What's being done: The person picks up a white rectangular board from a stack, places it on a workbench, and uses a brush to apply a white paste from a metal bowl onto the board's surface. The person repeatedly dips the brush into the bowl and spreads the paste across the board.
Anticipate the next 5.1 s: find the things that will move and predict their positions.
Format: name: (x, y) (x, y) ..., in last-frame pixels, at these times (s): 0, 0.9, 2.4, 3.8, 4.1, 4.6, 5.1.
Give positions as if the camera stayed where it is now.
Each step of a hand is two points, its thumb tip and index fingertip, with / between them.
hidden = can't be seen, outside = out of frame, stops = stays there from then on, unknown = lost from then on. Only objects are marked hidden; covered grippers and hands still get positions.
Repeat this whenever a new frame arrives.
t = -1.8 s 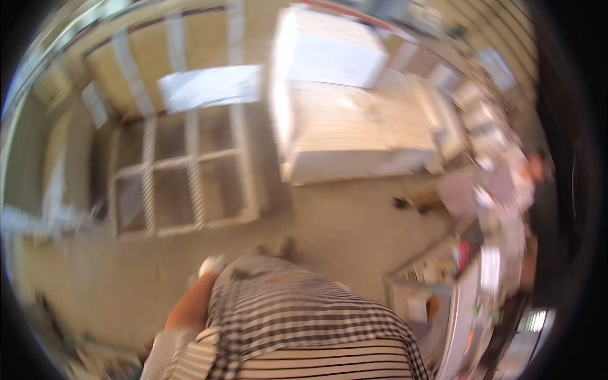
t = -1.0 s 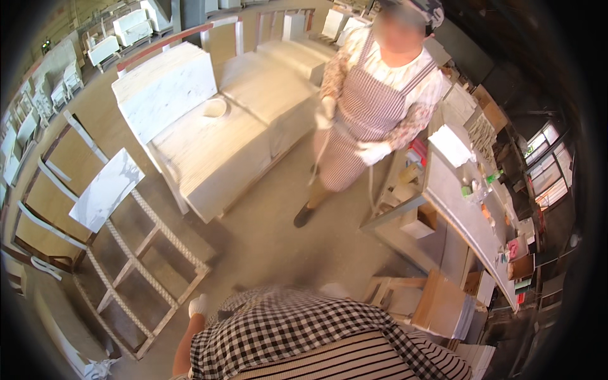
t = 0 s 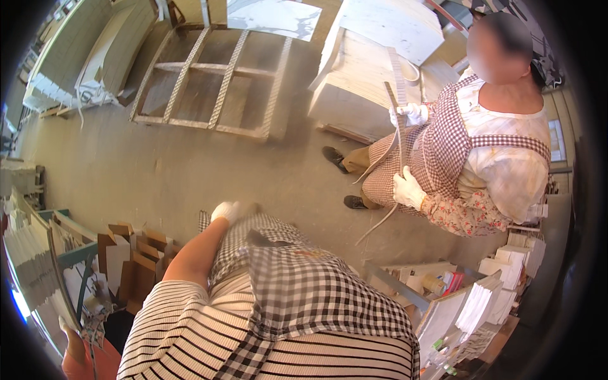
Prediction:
left hand: (238, 205)/(234, 210) (224, 199)/(225, 206) (226, 208)/(224, 214) (227, 227)/(225, 228) (218, 225)/(219, 229) (221, 228)/(222, 232) (204, 213)/(208, 220)
right hand: (353, 276)/(350, 275) (341, 270)/(338, 270) (334, 269)/(332, 271) (337, 254)/(335, 258) (338, 248)/(336, 251) (338, 245)/(338, 248) (362, 202)/(362, 205)

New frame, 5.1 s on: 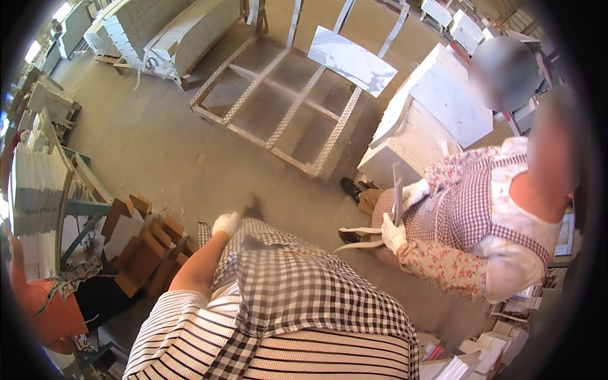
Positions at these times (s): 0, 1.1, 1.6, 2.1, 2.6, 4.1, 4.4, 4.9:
left hand: (236, 213)/(235, 221) (188, 175)/(192, 185) (194, 118)/(195, 128) (204, 118)/(198, 120) (201, 125)/(195, 126) (207, 128)/(201, 128) stops
right hand: (377, 249)/(376, 252) (302, 204)/(303, 207) (274, 119)/(271, 123) (262, 151)/(258, 157) (262, 130)/(262, 136) (216, 147)/(219, 147) (216, 147)/(219, 147) (222, 143)/(225, 143)

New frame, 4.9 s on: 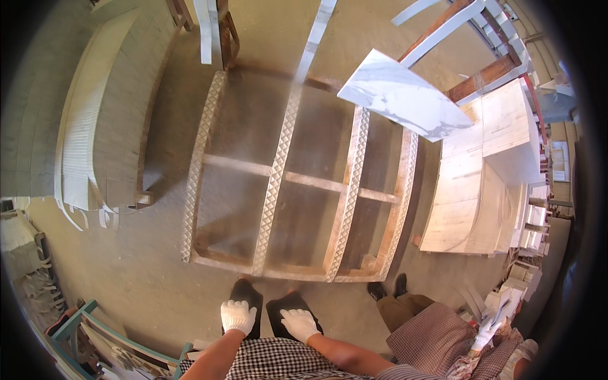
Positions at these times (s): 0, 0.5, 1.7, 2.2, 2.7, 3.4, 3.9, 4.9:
left hand: (254, 309)/(244, 310) (259, 304)/(250, 306) (216, 290)/(212, 286) (222, 279)/(219, 281) (216, 273)/(214, 274) (248, 279)/(238, 276) (247, 286)/(237, 280) (240, 282)/(233, 280)
right hand: (283, 321)/(284, 313) (327, 316)/(329, 307) (334, 334)/(333, 327) (341, 330)/(341, 324) (338, 332)/(338, 325) (325, 356)/(325, 354) (322, 352)/(322, 350) (318, 348)/(319, 347)

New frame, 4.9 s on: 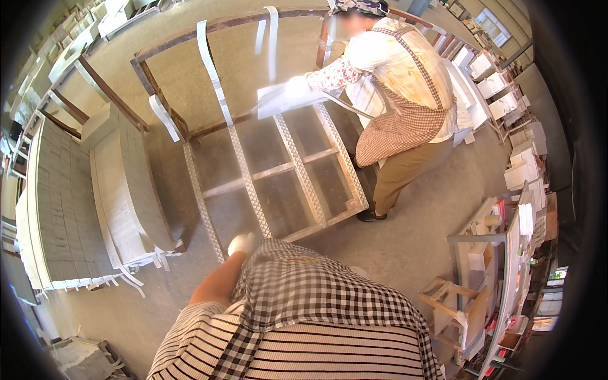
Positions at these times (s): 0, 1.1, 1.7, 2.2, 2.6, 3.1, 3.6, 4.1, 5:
left hand: (251, 235)/(250, 242) (250, 232)/(248, 238) (267, 238)/(262, 244) (293, 242)/(287, 239) (309, 232)/(302, 234) (355, 212)/(351, 211) (371, 181)/(366, 185) (393, 168)/(386, 174) (380, 152)/(380, 159)
right hand: (346, 275)/(347, 275) (344, 279)/(342, 281) (352, 280)/(350, 281) (362, 297)/(361, 298) (367, 309)/(366, 311) (396, 297)/(394, 298) (419, 255)/(417, 258) (443, 216)/(444, 219) (446, 146)/(446, 150)

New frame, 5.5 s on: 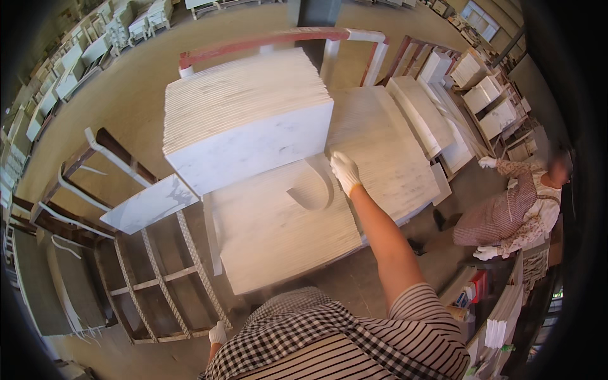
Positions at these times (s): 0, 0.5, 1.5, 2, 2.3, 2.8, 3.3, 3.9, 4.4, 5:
white marble tile with grey specks: (255, 148) (255, 148) (255, 148) (255, 148) (255, 148) (256, 157) (247, 158) (256, 158) (259, 159) (263, 162)
left hand: (220, 321)/(227, 327) (230, 318)/(236, 323) (236, 316)/(238, 321) (222, 288)/(228, 292) (198, 225)/(186, 222) (185, 174)/(167, 179) (176, 175)/(175, 178) (177, 173)/(177, 178) (173, 179)/(174, 181) (170, 176)/(167, 179)
right hand: (332, 158)/(330, 157) (321, 112)/(333, 107) (322, 103)/(332, 108) (326, 109)/(336, 112) (332, 115)/(340, 115) (338, 117)/(344, 119) (314, 124)/(323, 107) (223, 179)/(216, 159) (299, 153)/(299, 132) (339, 150)/(351, 143)

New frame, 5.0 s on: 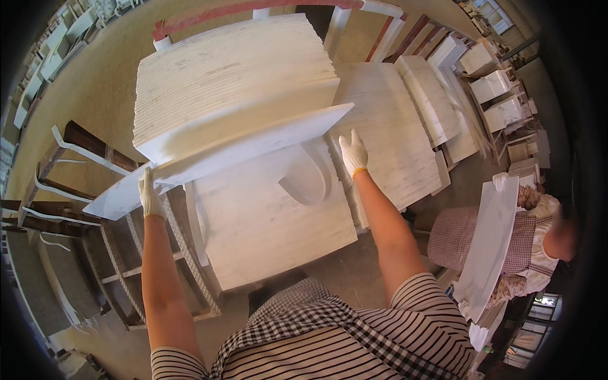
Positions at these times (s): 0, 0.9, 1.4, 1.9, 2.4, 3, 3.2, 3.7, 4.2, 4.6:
white marble tile with grey specks: (252, 146) (247, 147) (250, 144) (249, 149) (257, 170) (275, 261) (280, 264) (266, 278) (264, 279) (270, 281)
left hand: (145, 169)/(145, 169) (156, 175)/(155, 174) (155, 171)/(153, 173) (162, 177)/(160, 176) (152, 196)/(159, 200) (181, 252)/(190, 261) (180, 254)/(191, 259) (168, 252)/(178, 252) (163, 262)/(174, 259) (190, 253)/(194, 251)
right hand: (340, 137)/(355, 129) (345, 116)/(345, 110) (344, 113)/(343, 110) (332, 124)/(330, 122) (338, 132)/(335, 137) (362, 208)/(358, 216) (380, 219)/(372, 227) (390, 262)/(380, 255) (399, 279)/(388, 267) (409, 296)/(401, 284)

